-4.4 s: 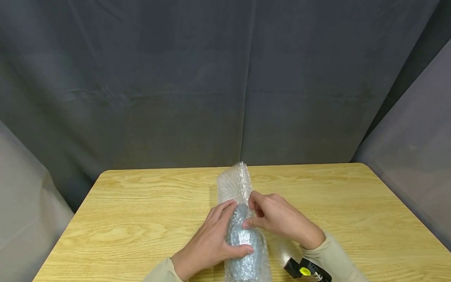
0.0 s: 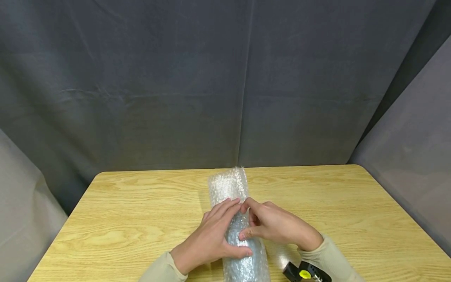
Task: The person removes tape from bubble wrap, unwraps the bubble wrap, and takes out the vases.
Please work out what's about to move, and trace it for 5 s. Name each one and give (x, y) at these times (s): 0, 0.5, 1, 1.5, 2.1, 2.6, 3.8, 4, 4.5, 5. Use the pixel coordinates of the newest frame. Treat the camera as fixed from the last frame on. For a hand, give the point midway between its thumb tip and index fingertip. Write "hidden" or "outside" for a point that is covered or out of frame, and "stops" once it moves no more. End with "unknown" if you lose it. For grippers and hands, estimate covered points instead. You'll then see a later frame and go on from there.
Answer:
right hand: (247, 224) (247, 224) (247, 224) (247, 215) stops

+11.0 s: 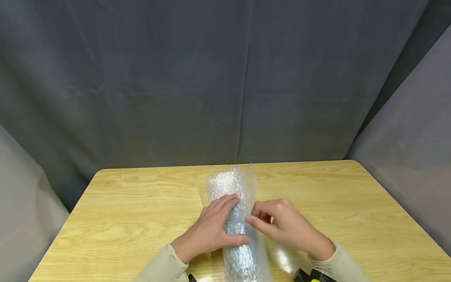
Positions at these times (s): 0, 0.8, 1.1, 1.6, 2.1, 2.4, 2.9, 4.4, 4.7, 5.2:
right hand: (256, 221) (251, 252) (252, 258) (256, 269) (260, 271) (260, 271) (256, 266) (264, 270) (265, 272) (267, 278)

